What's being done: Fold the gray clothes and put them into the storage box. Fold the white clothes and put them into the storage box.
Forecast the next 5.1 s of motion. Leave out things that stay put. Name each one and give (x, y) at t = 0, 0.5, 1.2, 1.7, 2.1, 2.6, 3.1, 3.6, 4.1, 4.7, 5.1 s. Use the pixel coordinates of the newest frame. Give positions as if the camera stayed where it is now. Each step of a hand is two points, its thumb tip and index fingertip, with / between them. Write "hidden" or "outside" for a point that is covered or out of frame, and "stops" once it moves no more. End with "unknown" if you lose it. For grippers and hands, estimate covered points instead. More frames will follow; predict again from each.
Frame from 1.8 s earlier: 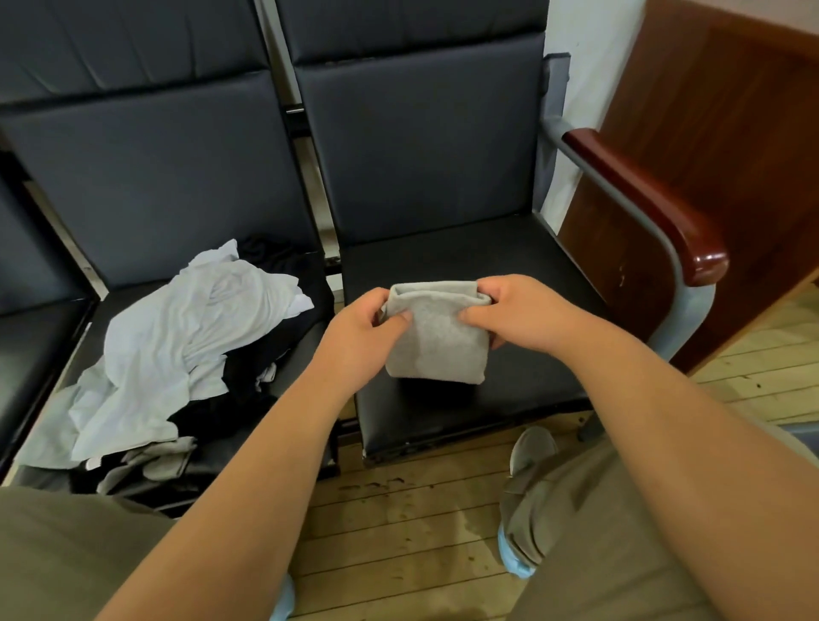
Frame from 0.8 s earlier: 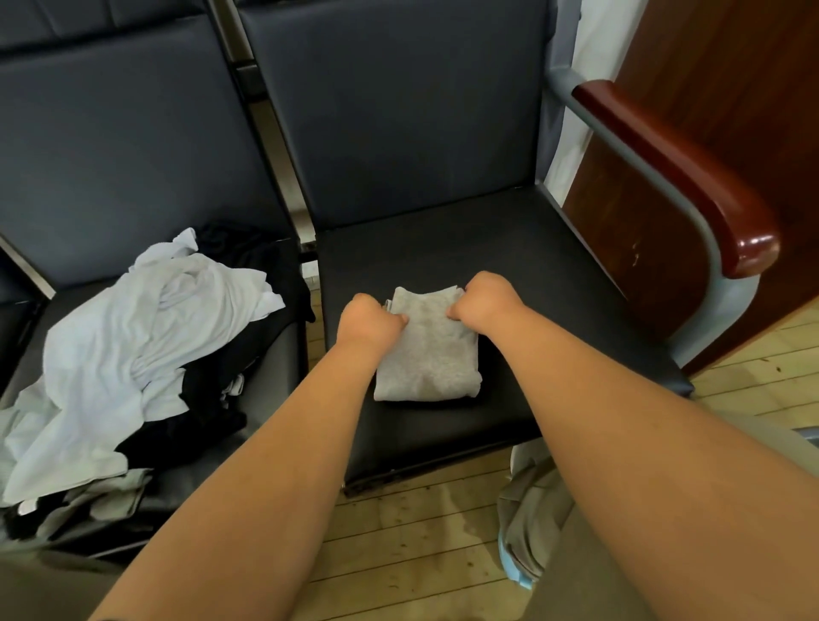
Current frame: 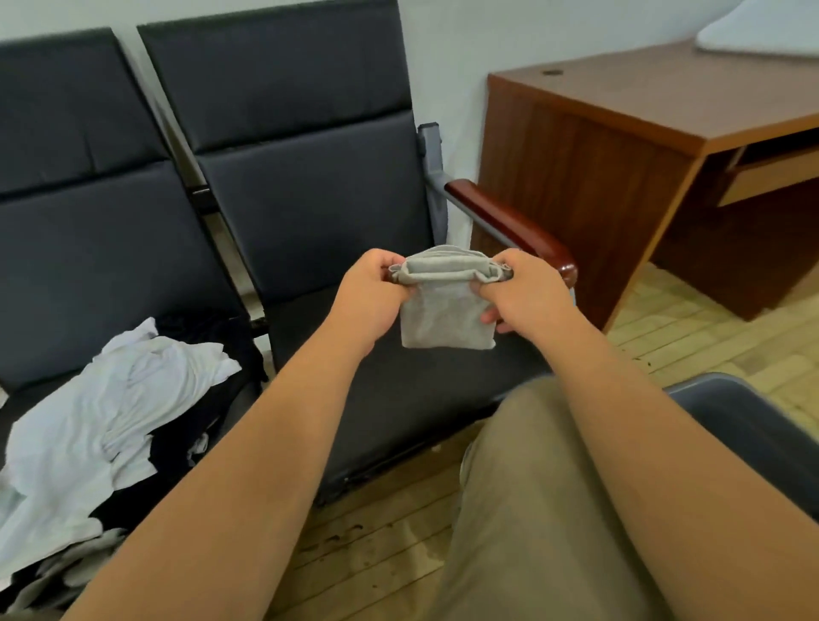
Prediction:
folded gray garment: (448, 300) (657, 341) (734, 429) (711, 442) (711, 442) (711, 442) hidden hidden hidden hidden hidden
white tank top: (154, 384) (154, 384) (154, 384) (154, 384) (154, 384) (154, 384) (154, 384) (154, 384) (154, 384) (126, 388) (124, 389)
left hand: (412, 289)/(410, 268) (644, 301)/(661, 288) (711, 376)/(740, 366) unknown
right hand: (475, 279)/(480, 275) (724, 346)/(726, 340) (798, 445)/(798, 439) (736, 442)/(730, 441) (652, 332)/(644, 333) (365, 279)/(362, 284) (172, 340)/(173, 354) (220, 363)/(223, 375) (217, 378)/(224, 386) (210, 385)/(229, 386) (211, 385)/(229, 388)

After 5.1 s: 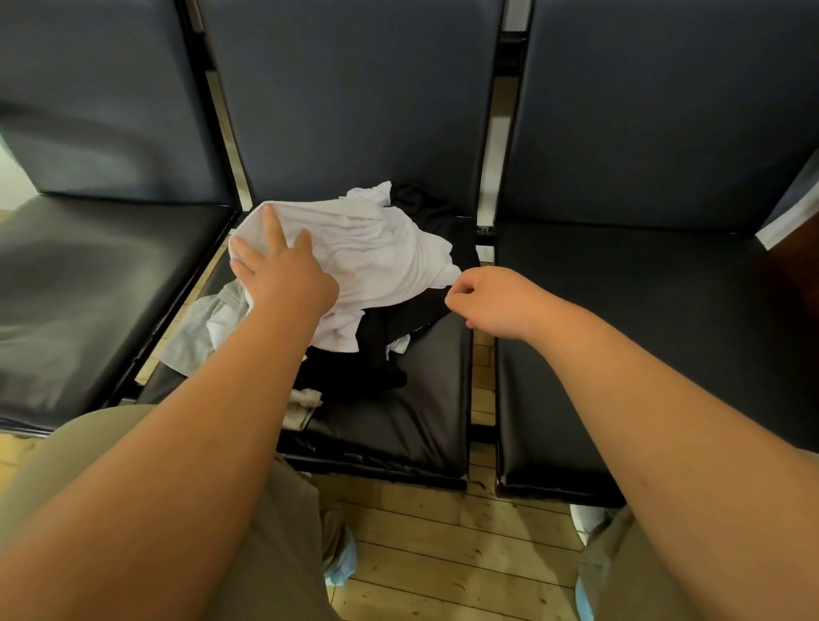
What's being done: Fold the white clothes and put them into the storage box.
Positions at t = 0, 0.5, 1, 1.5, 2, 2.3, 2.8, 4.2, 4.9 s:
white tank top: (361, 253) (358, 261) (411, 277) (446, 281) (528, 331) (508, 320) (465, 274) (587, 374) (661, 395)
left hand: (311, 282)/(306, 241) (303, 303)/(281, 296) (393, 251)/(405, 244) (401, 258)/(425, 259) (542, 353)/(550, 310) (540, 270)/(536, 287) (461, 183)/(463, 198) (528, 267)/(530, 283) (622, 266)/(598, 298)
right hand: (458, 300)/(465, 308) (450, 303)/(460, 308) (397, 290)/(407, 272) (500, 297)/(497, 316) (566, 295)/(563, 316) (565, 266)/(558, 268) (525, 341)/(517, 321) outside outside

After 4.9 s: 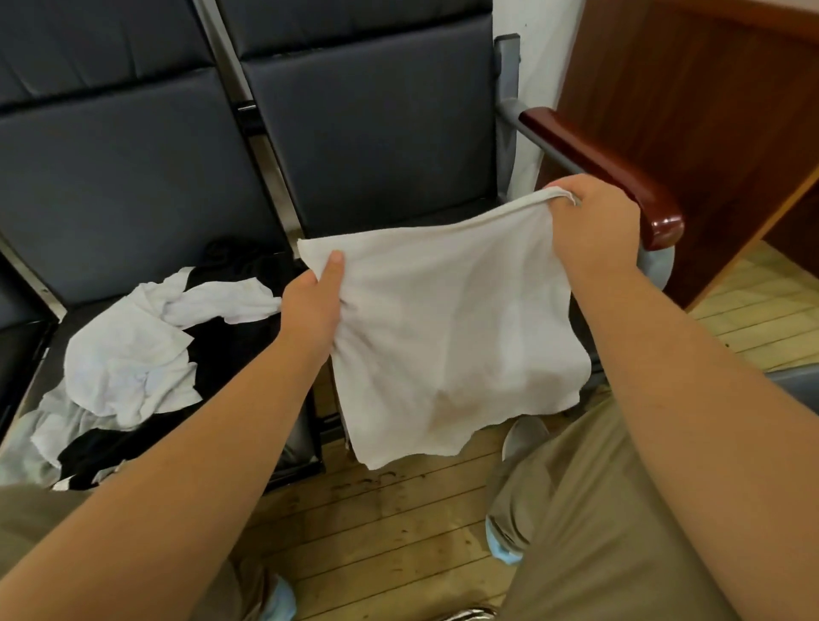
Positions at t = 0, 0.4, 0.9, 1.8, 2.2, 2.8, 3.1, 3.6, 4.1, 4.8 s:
left hand: (338, 248)/(347, 277) (334, 265)/(328, 270) (335, 243)/(333, 263) (390, 274)/(365, 258) (382, 263)/(358, 247) (379, 257)/(351, 243) (406, 302)/(389, 282) (460, 390)/(458, 412) (449, 456)/(423, 443) (462, 478)/(455, 477)
right hand: (568, 185)/(551, 191) (560, 195)/(550, 190) (512, 185)/(508, 185) (471, 251)/(475, 235) (464, 245)/(469, 225) (467, 230)/(472, 213) (490, 243)/(490, 247) (562, 352)/(557, 369) (548, 417)/(556, 412) (535, 418)/(545, 418)

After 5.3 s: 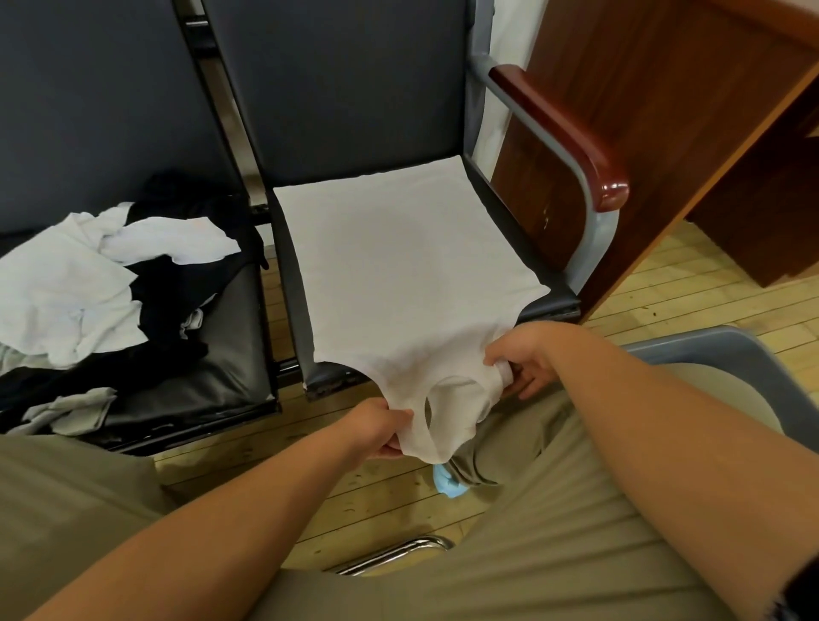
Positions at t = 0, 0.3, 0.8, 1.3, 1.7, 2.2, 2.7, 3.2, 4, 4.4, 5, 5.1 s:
white tank top: (412, 284) (408, 278) (404, 273) (403, 278) (405, 283) (407, 288) (406, 269) (415, 238) (394, 231) (399, 233) stops
left hand: (410, 416)/(411, 415) (416, 390)/(405, 390) (413, 381)/(408, 395) (408, 411)/(393, 413) (404, 415)/(393, 413) (413, 449)/(406, 439) (432, 362)/(411, 365) (382, 224)/(379, 229) (347, 229)/(345, 234) (331, 282)/(317, 281) (327, 272)/(327, 255) (354, 273)/(359, 260)
right hand: (488, 366)/(492, 360) (488, 370)/(490, 366) (483, 371)/(489, 363) (474, 379)/(474, 368) (481, 395)/(482, 388) (499, 394)/(508, 386) (491, 289)/(501, 293) (456, 196)/(466, 202) (436, 182)/(428, 192) (493, 234)/(492, 237) (485, 241)/(500, 219) (465, 232)/(471, 219)

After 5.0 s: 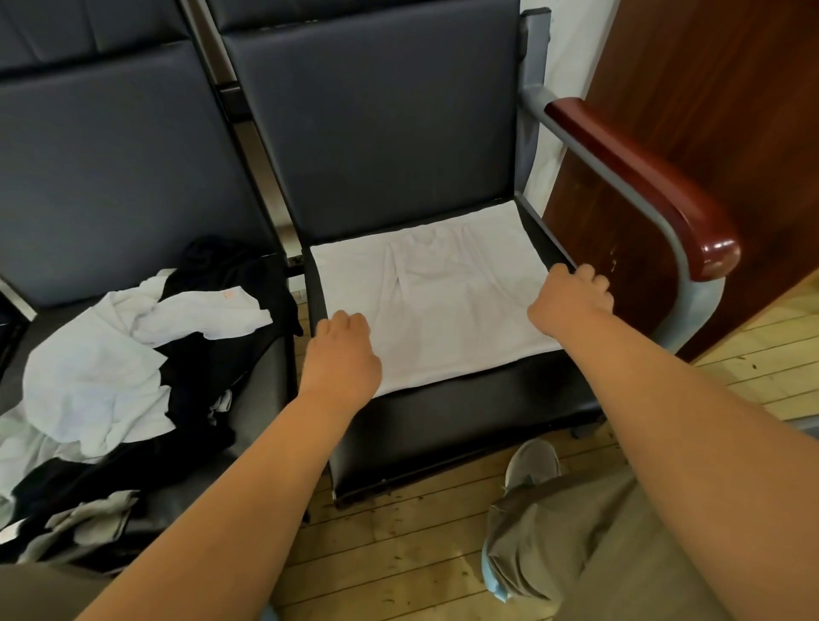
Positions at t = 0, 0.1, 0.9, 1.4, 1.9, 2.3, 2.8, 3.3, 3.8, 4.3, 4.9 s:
white tank top: (442, 301) (446, 301) (446, 353) (447, 358) (439, 356) (433, 357) (423, 354) (427, 353) (414, 349) (446, 338) (430, 338)
left hand: (360, 353)/(361, 332) (391, 354)/(397, 335) (400, 298)/(392, 300) (407, 272)/(397, 277) (376, 285)/(374, 262) (354, 295)/(361, 276) (354, 405)/(313, 415) (349, 432)/(328, 437) (357, 377)/(354, 349) (433, 369)/(416, 356) (356, 388)/(376, 335)
right hand: (546, 311)/(563, 282) (520, 301)/(528, 283) (473, 306)/(483, 313) (472, 267)/(474, 273) (463, 270)/(455, 265) (454, 259)/(455, 270) (333, 290)/(343, 294) (317, 309)/(321, 297) (366, 235)/(347, 234) (408, 254)/(402, 253) (417, 264)/(401, 258)

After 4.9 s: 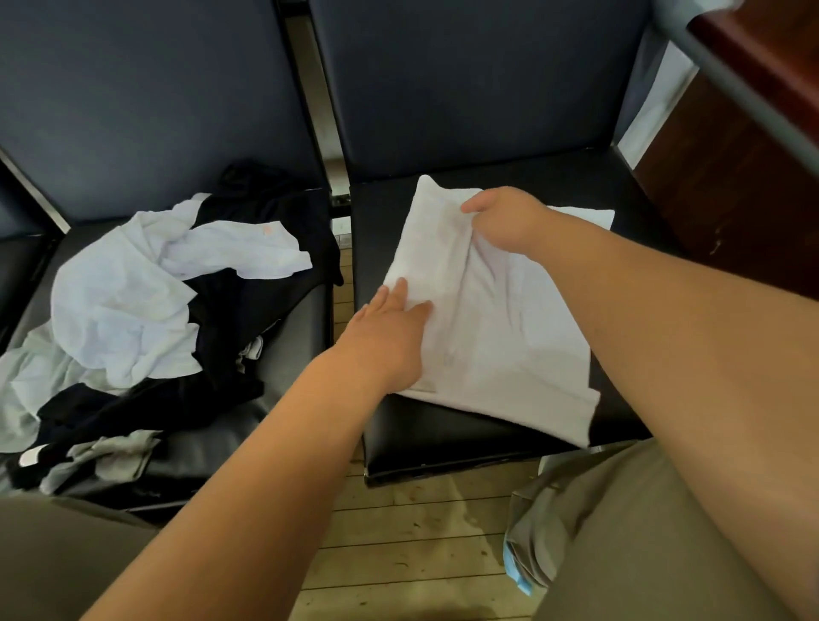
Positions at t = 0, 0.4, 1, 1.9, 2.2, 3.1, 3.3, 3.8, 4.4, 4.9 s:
white tank top: (493, 310) (474, 300) (473, 289) (417, 290) (417, 289) (435, 295) (437, 321) (436, 377) (446, 334) (454, 343)
left hand: (400, 357)/(428, 298) (582, 413)/(542, 389) (544, 388)/(530, 385) (340, 324)/(345, 297) (344, 326)/(338, 311) (415, 309)/(420, 303) (393, 376)/(392, 373) (403, 388)/(395, 375) (403, 341)/(396, 294) (412, 352)/(397, 349)
right hand: (487, 219)/(467, 210) (583, 222)/(594, 219) (581, 217)/(590, 199) (447, 194)/(433, 163) (450, 206)/(432, 166) (481, 356)/(485, 362) (480, 346)/(484, 363) (460, 389)/(462, 396) (469, 285)/(464, 291) (474, 312)/(513, 297)

